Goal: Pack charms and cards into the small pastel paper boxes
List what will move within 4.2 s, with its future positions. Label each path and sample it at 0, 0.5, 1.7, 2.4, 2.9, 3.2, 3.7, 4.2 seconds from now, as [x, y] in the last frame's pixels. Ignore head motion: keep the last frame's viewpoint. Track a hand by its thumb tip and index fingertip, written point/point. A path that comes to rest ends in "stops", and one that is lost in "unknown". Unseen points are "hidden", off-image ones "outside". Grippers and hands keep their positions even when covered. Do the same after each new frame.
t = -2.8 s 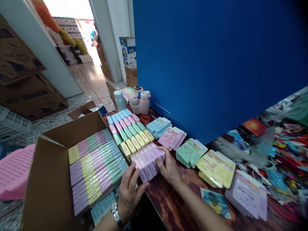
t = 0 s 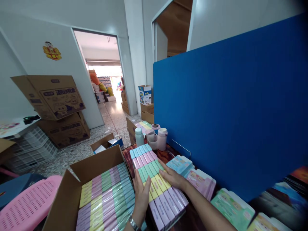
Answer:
right hand: [160, 170]/[157, 160] [158, 178]/[158, 160] unknown

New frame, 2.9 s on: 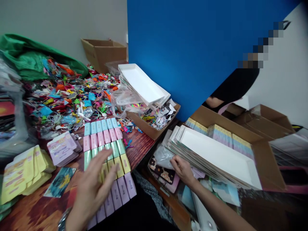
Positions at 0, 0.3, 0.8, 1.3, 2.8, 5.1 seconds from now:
clear plastic bag: [167, 158] [168, 157] [170, 165] [157, 181] hidden [86, 105]
left hand: [118, 168]/[113, 151] [162, 157]/[162, 159] [161, 154]/[160, 147] [128, 131]/[130, 125] unknown
right hand: [171, 159]/[172, 164] [172, 169]/[174, 172] [142, 194]/[150, 191] [157, 140]/[154, 139] unknown

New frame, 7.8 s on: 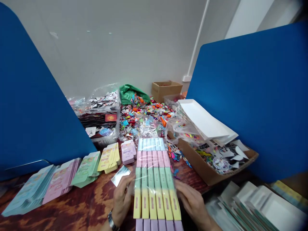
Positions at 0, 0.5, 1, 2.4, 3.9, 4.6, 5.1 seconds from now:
row of small purple boxes: [158, 226] [159, 216] [160, 204] [147, 125] stops
display tray of pastel boxes: [154, 180] [156, 176] [158, 171] [114, 171] stops
clear plastic bag: [153, 160] [155, 165] [158, 171] [146, 148] [137, 134] [144, 140] [141, 155]
thin adhesive backing strip: hidden hidden hidden hidden [109, 85] [160, 52] hidden

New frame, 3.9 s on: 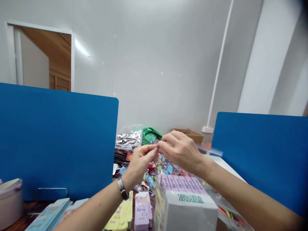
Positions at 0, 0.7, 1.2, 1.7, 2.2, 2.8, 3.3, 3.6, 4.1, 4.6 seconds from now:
row of small purple boxes: [182, 184] [182, 184] [182, 184] [188, 186] [186, 182] [183, 181] [184, 181] [184, 180] [188, 182] [188, 182]
display tray of pastel boxes: [185, 212] [185, 212] [185, 212] outside outside [196, 227] outside [195, 230] outside outside
clear plastic bag: [182, 196] [188, 205] [184, 221] [189, 230] [191, 226] [194, 220] [191, 227] [192, 227] [195, 230] outside
thin adhesive backing strip: [160, 146] [193, 130] hidden hidden hidden hidden hidden hidden hidden hidden
left hand: [161, 148]/[162, 151] [161, 148]/[160, 152] [161, 149]/[161, 146] [189, 208]/[183, 200] [183, 191]/[179, 195] [189, 217]/[197, 201] [188, 214]/[196, 202] [187, 209]/[195, 199] [192, 206]/[195, 204] [185, 207]/[189, 202]
right hand: [164, 145]/[164, 149] [196, 114]/[193, 117] unknown

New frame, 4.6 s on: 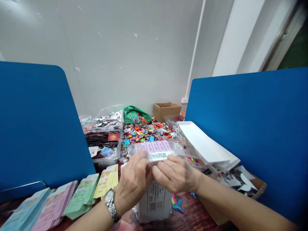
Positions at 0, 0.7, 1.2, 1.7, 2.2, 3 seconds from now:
display tray of pastel boxes: [154, 187] [156, 185] [155, 185] [157, 183] stops
left hand: [149, 168]/[151, 163] [127, 197]/[134, 188] [154, 182]/[159, 168] [157, 168]/[156, 148] [156, 169]/[155, 149] [152, 167]/[155, 149]
right hand: [157, 174]/[155, 172] [157, 177]/[157, 174] [152, 178]/[156, 175] [182, 198]/[174, 190] [196, 166]/[193, 158] [192, 151]/[190, 140]

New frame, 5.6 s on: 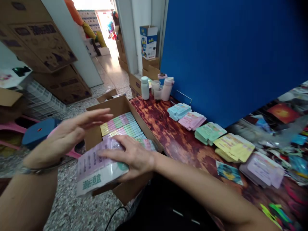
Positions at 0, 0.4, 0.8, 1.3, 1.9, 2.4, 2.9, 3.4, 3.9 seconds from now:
row of small purple boxes: [96, 160] [107, 165] [109, 163] [110, 160] [107, 162] hidden hidden hidden hidden
display tray of pastel boxes: [113, 164] [125, 163] [131, 161] [131, 164] [131, 162] [136, 163] [145, 160] [169, 169] [169, 169]
clear plastic bag: [113, 164] [125, 163] [131, 161] [131, 164] [131, 162] [136, 163] [145, 160] [169, 169] [169, 169]
right hand: [111, 182]/[99, 154] [114, 180]/[96, 168] [147, 181]/[139, 169] [166, 185]/[160, 173] [169, 183]/[162, 174] [172, 183]/[165, 175] [211, 192]/[204, 180] [242, 213]/[235, 202] [277, 230]/[268, 227]

